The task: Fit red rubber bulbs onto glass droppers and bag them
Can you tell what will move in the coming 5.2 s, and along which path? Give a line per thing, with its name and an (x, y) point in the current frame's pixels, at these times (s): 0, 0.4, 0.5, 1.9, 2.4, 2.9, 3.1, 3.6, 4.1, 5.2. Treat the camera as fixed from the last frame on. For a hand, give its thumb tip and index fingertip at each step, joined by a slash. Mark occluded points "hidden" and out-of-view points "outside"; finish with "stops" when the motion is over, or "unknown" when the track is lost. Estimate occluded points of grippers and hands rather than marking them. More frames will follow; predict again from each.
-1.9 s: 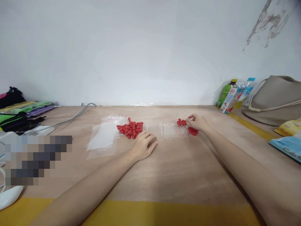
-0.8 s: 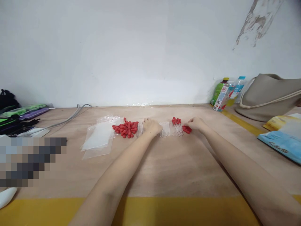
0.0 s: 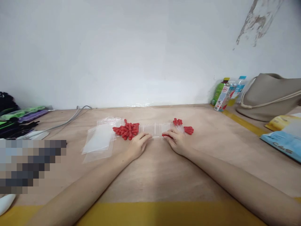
red rubber bulb: (165, 134) (163, 138) (163, 138) (164, 140) (163, 140) (183, 110) (182, 115) (178, 119) (178, 119) hidden
clear glass dropper tube: (155, 136) (156, 138) (156, 138) (156, 141) (156, 140) (180, 123) (180, 126) hidden hidden hidden
red rubber bulb: hidden hidden hidden hidden hidden hidden hidden hidden (191, 126) (162, 135)
left hand: (146, 139)/(152, 137) (149, 140)/(154, 137) (149, 141)/(155, 138) (152, 143)/(153, 141) (153, 142)/(155, 141) (154, 142)/(155, 135) (154, 142)/(155, 138) (152, 135)/(151, 135) (157, 126)/(153, 126) (150, 139)/(154, 136)
right hand: (166, 137)/(162, 136) (164, 140)/(160, 138) (164, 140)/(160, 139) (162, 142)/(161, 142) (161, 142)/(158, 141) (180, 112)/(180, 109) (179, 116)/(180, 116) (187, 125)/(190, 126) (187, 127)/(190, 128) (164, 136)/(160, 136)

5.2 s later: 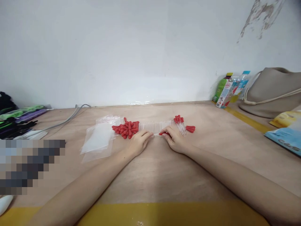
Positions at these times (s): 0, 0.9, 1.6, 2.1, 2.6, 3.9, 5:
red rubber bulb: (162, 133) (163, 138) (163, 138) (166, 132) (188, 111) (182, 119) (182, 119)
clear glass dropper tube: (155, 135) (156, 138) (156, 139) (157, 135) (186, 122) (184, 128) hidden
red rubber bulb: hidden hidden hidden hidden hidden (190, 126) (171, 126)
left hand: (150, 137)/(154, 135) (149, 139)/(157, 137) (154, 140)/(156, 138) (154, 140)/(157, 136) (153, 138)/(155, 134) (151, 131)/(149, 130) (160, 123)/(158, 125)
right hand: (164, 134)/(161, 134) (162, 139)/(159, 139) (162, 140)/(160, 140) (162, 135)/(159, 131) (186, 107)/(185, 105) (187, 125)/(192, 126) (170, 127)/(169, 126)

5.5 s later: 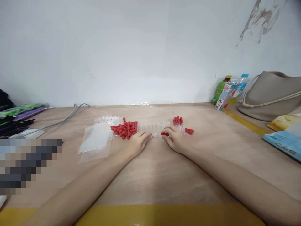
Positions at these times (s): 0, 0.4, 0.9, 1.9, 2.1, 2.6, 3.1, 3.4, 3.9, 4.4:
red rubber bulb: (165, 134) (163, 136) (162, 138) (163, 138) (163, 139) (163, 137) (185, 111) (181, 116) stops
clear glass dropper tube: (154, 134) (155, 136) (155, 138) (156, 139) (156, 139) (155, 138) (183, 124) (182, 127) hidden hidden
left hand: (149, 137)/(152, 134) (150, 139)/(155, 136) (149, 139)/(156, 137) (153, 140)/(155, 139) (154, 141)/(156, 140) (154, 140)/(156, 139) (154, 142)/(156, 136) (154, 142)/(156, 138) (151, 138)/(151, 135) (150, 136)/(149, 134)
right hand: (165, 135)/(162, 135) (162, 138)/(160, 137) (162, 139)/(158, 138) (161, 140)/(160, 140) (160, 142)/(159, 141) (160, 139)/(158, 138) (181, 109)/(183, 109) (178, 115)/(180, 115) (185, 122)/(189, 124) (189, 128)/(194, 131)

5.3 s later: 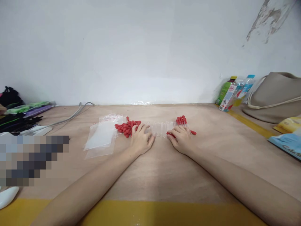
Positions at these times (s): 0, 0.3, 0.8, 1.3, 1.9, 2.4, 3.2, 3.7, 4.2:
red rubber bulb: (170, 134) (170, 134) (170, 134) (170, 134) (171, 134) (168, 136) (169, 137) (169, 140) (167, 140)
clear glass dropper tube: hidden hidden hidden hidden (152, 136) (160, 136) (161, 137) (161, 140) (160, 140)
left hand: (155, 136)/(153, 135) (154, 136)/(153, 133) (155, 135)/(153, 131) (155, 138)/(155, 134) (153, 141)/(149, 143) (155, 138)/(156, 138) (155, 138)/(160, 137) (153, 140)/(161, 140) (154, 141)/(161, 140)
right hand: (169, 135)/(168, 135) (169, 135)/(168, 135) (169, 135)/(168, 135) (169, 135)/(168, 136) (170, 135)/(169, 135) (168, 137)/(165, 136) (168, 138)/(166, 139) (168, 141)/(166, 141) (165, 142)/(163, 142)

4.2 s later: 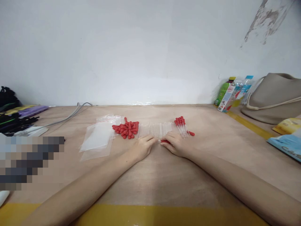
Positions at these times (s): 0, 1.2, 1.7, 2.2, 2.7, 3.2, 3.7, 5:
red rubber bulb: (165, 141) (189, 122) stops
clear glass dropper tube: (158, 141) (188, 130) (190, 130) (193, 131) stops
red rubber bulb: (191, 134) (191, 134) (192, 133) (196, 127) (170, 126) (164, 140) (165, 138) (166, 135)
clear glass dropper tube: hidden hidden hidden hidden hidden hidden (152, 127) (158, 136)
left hand: (152, 142)/(159, 141) (158, 141)/(160, 136) (155, 138)/(155, 135) (154, 138)/(155, 135) (151, 136)/(150, 131) (155, 129)/(151, 128) (153, 125)/(150, 127) (148, 138)/(157, 136)
right hand: (163, 144)/(161, 143) (188, 122)/(189, 119) (191, 133)/(194, 133) (197, 128)/(199, 130) (171, 128)/(170, 123) (167, 142)/(162, 141) (166, 141)/(165, 141) (164, 138)/(162, 137)

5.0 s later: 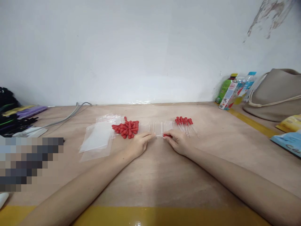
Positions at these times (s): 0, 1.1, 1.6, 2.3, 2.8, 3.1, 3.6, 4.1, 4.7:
red rubber bulb: (167, 135) (164, 140) (175, 114) (194, 121) hidden hidden hidden (209, 125) (209, 125)
clear glass dropper tube: (159, 136) (157, 140) (170, 125) (191, 129) hidden hidden hidden (207, 133) (207, 133)
clear glass dropper tube: hidden hidden hidden hidden hidden hidden (187, 124) (162, 131) (162, 131)
red rubber bulb: hidden hidden hidden hidden hidden hidden hidden (136, 129) (145, 129)
left hand: (148, 138)/(157, 135) (148, 142)/(158, 139) (156, 140)/(158, 129) (157, 139)/(157, 134) (157, 139)/(157, 136) (157, 139)/(157, 137) (152, 135)/(151, 132) (140, 129)/(137, 128) (147, 130)/(146, 129)
right hand: (165, 137)/(162, 137) (163, 141)/(162, 142) (174, 117)/(173, 112) (194, 120)/(195, 121) (190, 129)/(194, 131) (188, 129)/(193, 132) (188, 122)/(192, 128) (167, 134)/(163, 132) (167, 133)/(166, 135)

